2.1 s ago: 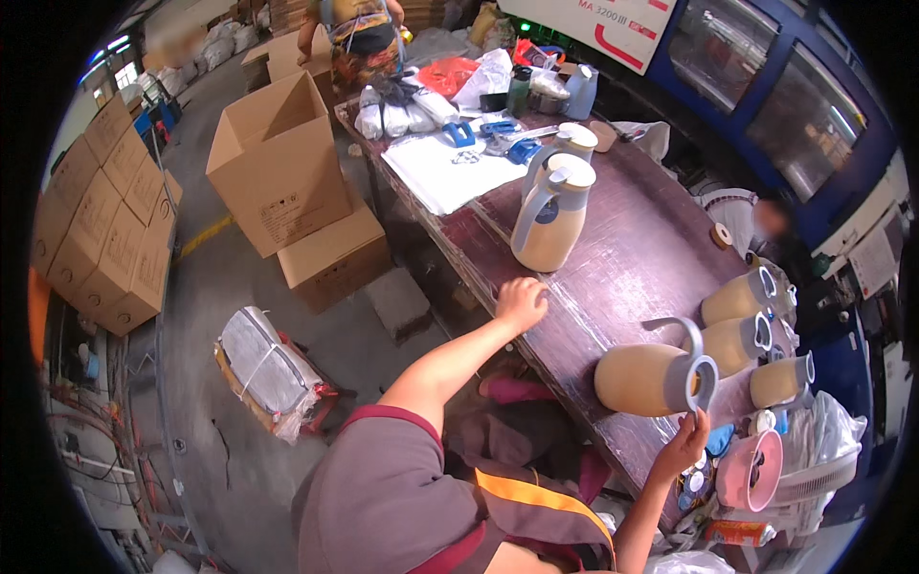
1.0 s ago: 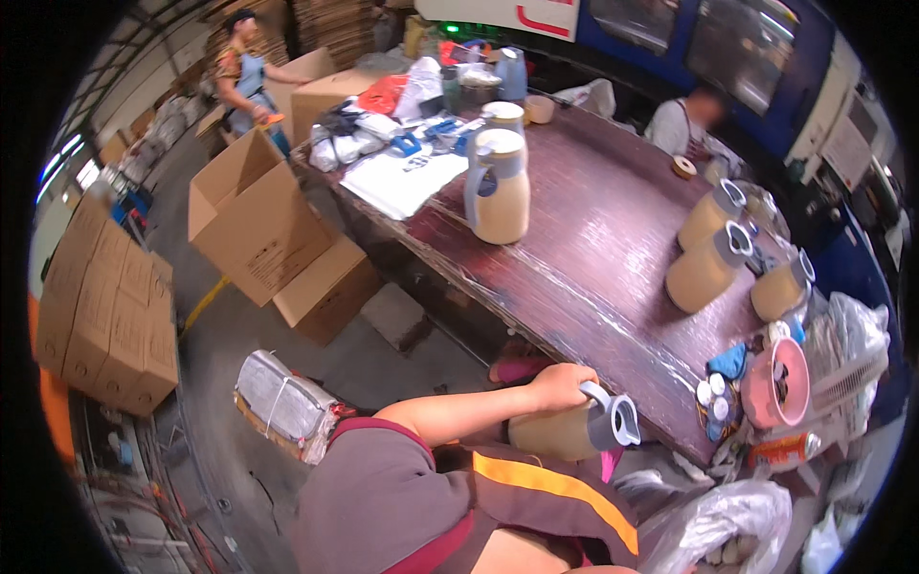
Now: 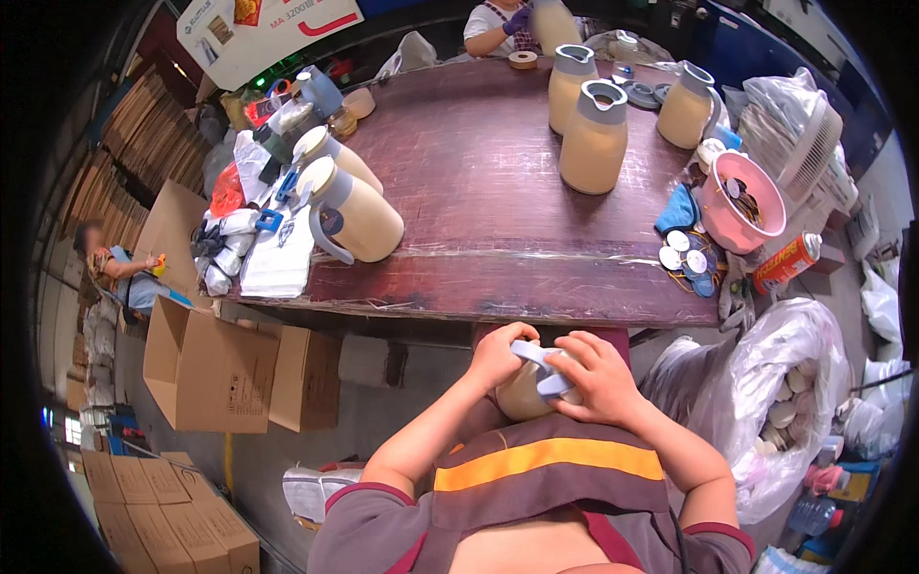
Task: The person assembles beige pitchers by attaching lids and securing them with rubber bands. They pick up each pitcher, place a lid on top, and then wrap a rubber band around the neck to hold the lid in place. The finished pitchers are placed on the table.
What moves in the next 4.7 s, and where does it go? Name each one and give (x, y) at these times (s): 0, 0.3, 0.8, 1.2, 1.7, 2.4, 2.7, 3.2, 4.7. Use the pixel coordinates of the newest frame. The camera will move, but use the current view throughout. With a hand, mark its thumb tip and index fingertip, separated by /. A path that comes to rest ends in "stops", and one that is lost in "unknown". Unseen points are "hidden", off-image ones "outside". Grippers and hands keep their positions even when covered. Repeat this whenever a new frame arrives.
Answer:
beige pitcher with gray handle: (528, 387) (523, 384) (531, 368) (550, 356) (532, 385) (568, 368) (578, 352) (564, 348) (545, 346)
cream pitcher lid with gray lever: (564, 376) (558, 378) (580, 362) (596, 335) (560, 378) (591, 311) (581, 286) (562, 289) (550, 291)
round tag with elastic band: (695, 261) (695, 261) (695, 261) (695, 261) (695, 261) (695, 261) (694, 259) (717, 261) (529, 341)
left hand: (537, 344)/(535, 336) (537, 331)/(536, 330) (518, 347)/(526, 330) (551, 381)/(551, 357) (519, 331)/(523, 329) (558, 360)/(555, 359) (547, 337)/(551, 335) (514, 328)/(545, 340) (523, 350)/(521, 333)
right hand: (558, 400)/(552, 358) (559, 392)/(551, 360) (565, 392)/(561, 345) (572, 341)/(588, 304) (536, 440)/(507, 398) (581, 315)/(579, 292) (685, 257)/(693, 242) (713, 254)/(712, 251) (568, 362)/(550, 338)

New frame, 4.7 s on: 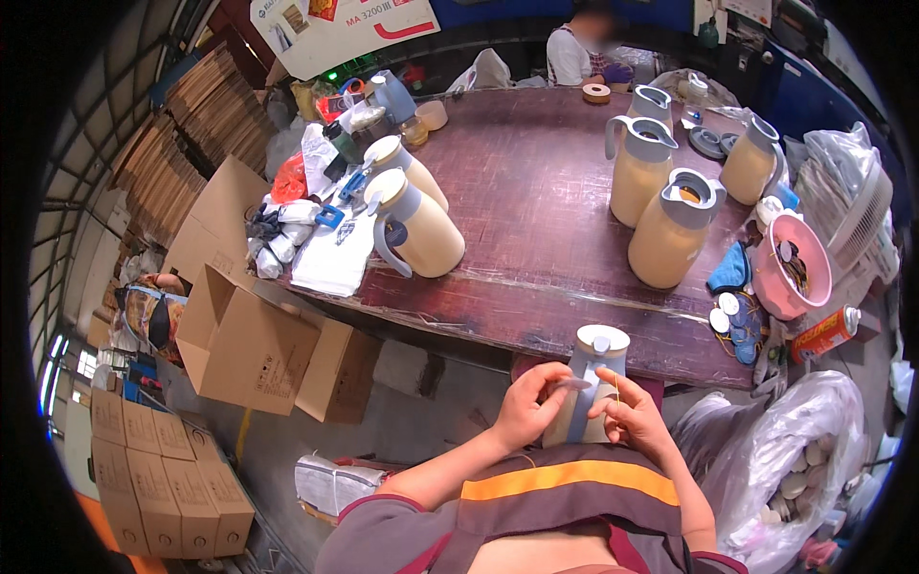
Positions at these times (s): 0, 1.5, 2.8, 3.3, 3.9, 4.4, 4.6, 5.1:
beige pitcher with gray handle: (587, 390) (585, 390) (569, 402) (489, 320) (418, 250) stops
beige pitcher with gray handle: (671, 231) (671, 231) (671, 231) (671, 231) (671, 231) (668, 235) (641, 267) (586, 396)
cream pitcher lid with gray lever: (602, 339) (607, 341) (586, 347) (475, 257) (389, 209) stops
round tag with elastic band: (573, 383) (593, 396) (617, 385) (511, 327) (394, 259) stops
left hand: (566, 391)/(567, 374) (567, 373)/(569, 376) (564, 377)/(557, 361) (461, 316)/(447, 295) (456, 321)/(442, 320) (483, 336)/(472, 322) (500, 349)/(492, 333) (572, 354)/(563, 359)
right hand: (605, 410)/(592, 383) (600, 387)/(590, 391) (625, 384)/(627, 387) (614, 399)/(618, 379) (651, 380)/(655, 365) (678, 233)/(686, 207) (666, 294)/(681, 286) (703, 401)/(714, 380)

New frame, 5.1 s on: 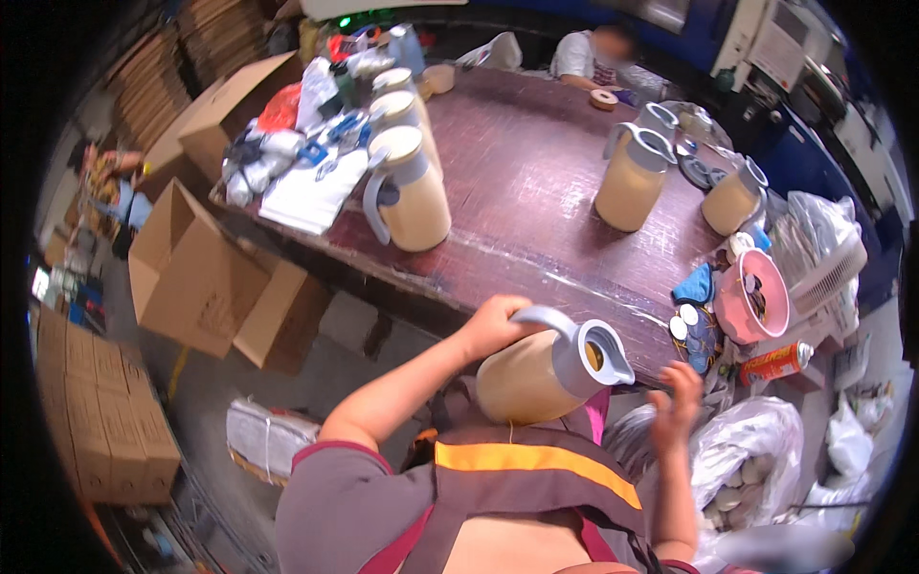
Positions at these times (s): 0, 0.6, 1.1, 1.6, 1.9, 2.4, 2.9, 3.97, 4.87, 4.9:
beige pitcher with gray handle: (546, 373) (547, 389) (551, 390) (553, 394) (550, 397) (526, 399) (548, 389) stops
cream pitcher lid with gray lever: hidden hidden hidden (622, 383) (617, 387) (565, 407) (604, 369) (608, 370) (609, 359) (609, 359)
left hand: (545, 325)/(534, 330) (546, 364)/(539, 363) (541, 375)/(543, 366) (558, 400)/(559, 393) (547, 405)/(553, 395) (548, 354)/(550, 351) (552, 391)/(553, 378) (567, 385)/(570, 371) (574, 406)/(568, 394) (576, 407)/(570, 395)
right hand: (660, 395)/(674, 377) (699, 486)/(702, 493) (732, 481)/(724, 479) (617, 392)/(643, 369) (602, 401)/(620, 359) (561, 435)/(550, 392) (589, 379)/(605, 344) (591, 379)/(607, 347) (618, 343)/(607, 344) (619, 342)/(607, 344)

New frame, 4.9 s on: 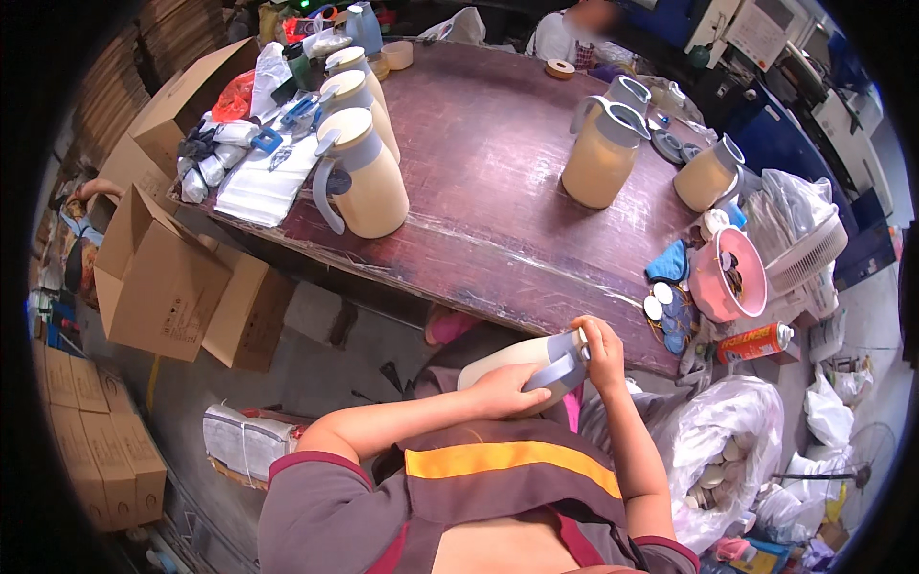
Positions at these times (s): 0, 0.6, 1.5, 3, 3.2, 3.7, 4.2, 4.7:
beige pitcher with gray handle: (521, 373) (536, 355) (522, 354) (521, 343) (521, 343) (521, 343) (503, 360) (463, 306)
cream pitcher lid with gray lever: (580, 343) (565, 300) (547, 300) (542, 300) (542, 300) (542, 300) (525, 297) (461, 227)
round tag with elastic band: hidden hidden (673, 294) (508, 332) (528, 355) (519, 345) (545, 364) hidden
left hand: (548, 394)/(541, 381) (537, 356)/(527, 367) (526, 361)/(527, 376) (500, 339)/(504, 325) (512, 366)/(530, 349) (508, 339)/(516, 340) (503, 341)/(495, 314) (428, 293)/(415, 259)
right hand: (589, 325)/(577, 327) (620, 323)/(646, 313) (666, 297)/(662, 301) (545, 355)/(535, 330) (523, 371)/(526, 334) (523, 374)/(537, 365) (547, 355)/(551, 355) (554, 357)/(557, 349)

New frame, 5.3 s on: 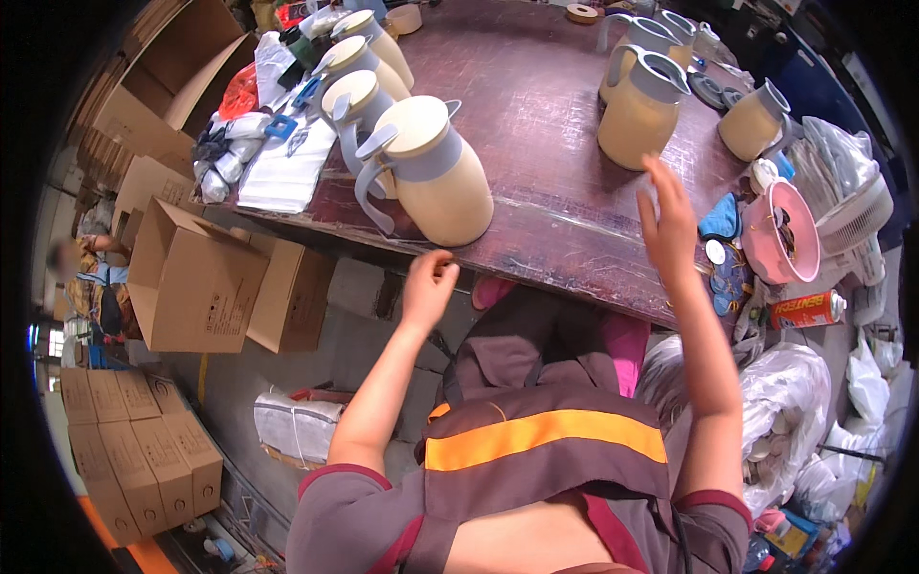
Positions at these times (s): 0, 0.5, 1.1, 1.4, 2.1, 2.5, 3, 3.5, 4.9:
beige pitcher with gray handle: (640, 115) (638, 134) (568, 336) (569, 350) (572, 351) (577, 354) (568, 356) (558, 357) (536, 352)
cream pitcher lid with gray lever: hidden hidden hidden hidden hidden (770, 353) (638, 324) (620, 337) (566, 354)
left hand: (451, 264)/(443, 253) (464, 228)/(449, 198) (553, 297)/(563, 282) (570, 315)/(581, 298) (576, 312)/(584, 295) (588, 315)/(594, 298) (575, 327)/(583, 310) (563, 328)/(573, 311) (532, 313)/(540, 300)
right hand: (645, 192)/(647, 160) (657, 148)/(661, 131) (791, 411)/(798, 409) (748, 432)/(754, 435) (763, 439)/(767, 446) (766, 381)/(774, 345) (628, 344)/(657, 284) (612, 346)/(605, 315) (556, 376)/(543, 321)

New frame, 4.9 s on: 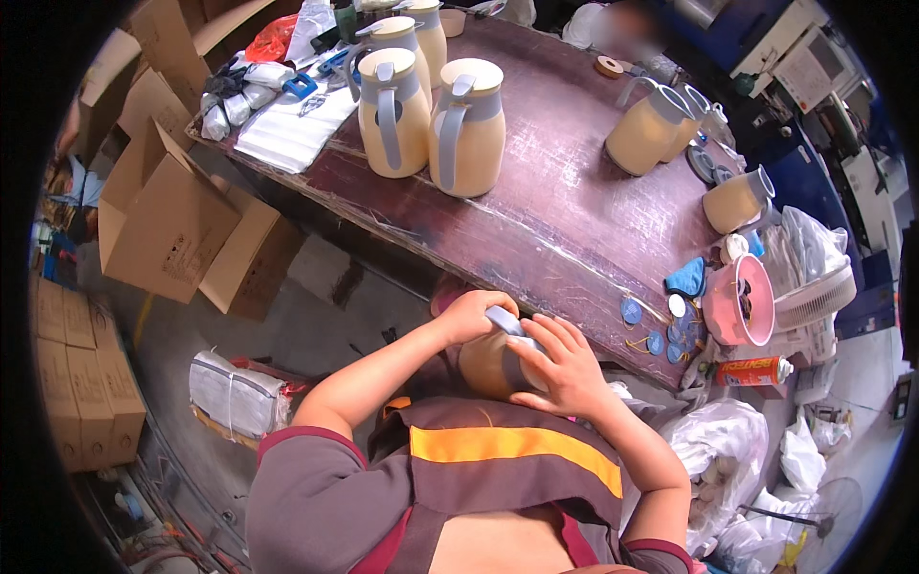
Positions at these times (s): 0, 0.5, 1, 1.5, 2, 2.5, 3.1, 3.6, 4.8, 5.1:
beige pitcher with gray handle: (498, 363) (519, 355) (525, 351) (505, 364) (534, 358) (540, 347) (538, 348) (540, 345) (541, 341) (541, 349)
cream pitcher lid with gray lever: (537, 364) (566, 358) (582, 348) (545, 348) (592, 319) (561, 291) (556, 290) (562, 292) stops
round tag with elastic band: (632, 311) (632, 311) (632, 311) (632, 311) (632, 311) (602, 330) (575, 358) (559, 361) (563, 353) (619, 328)
left hand: (505, 324)/(514, 314) (528, 344)/(534, 329) (532, 385)/(535, 371) (507, 310)/(516, 308) (558, 377)/(555, 370) (535, 332)/(542, 344) (524, 323)/(536, 338) (544, 352)/(544, 348) (535, 360)/(549, 341) (549, 358)/(554, 353)
right hand: (522, 385)/(523, 329) (550, 370)/(558, 322) (562, 347)/(586, 316) (518, 417)/(506, 361) (586, 329)/(590, 283) (594, 343)/(599, 332) (564, 371)/(584, 356) (572, 361)/(561, 352) (542, 376)/(557, 361) (595, 331)/(604, 335)

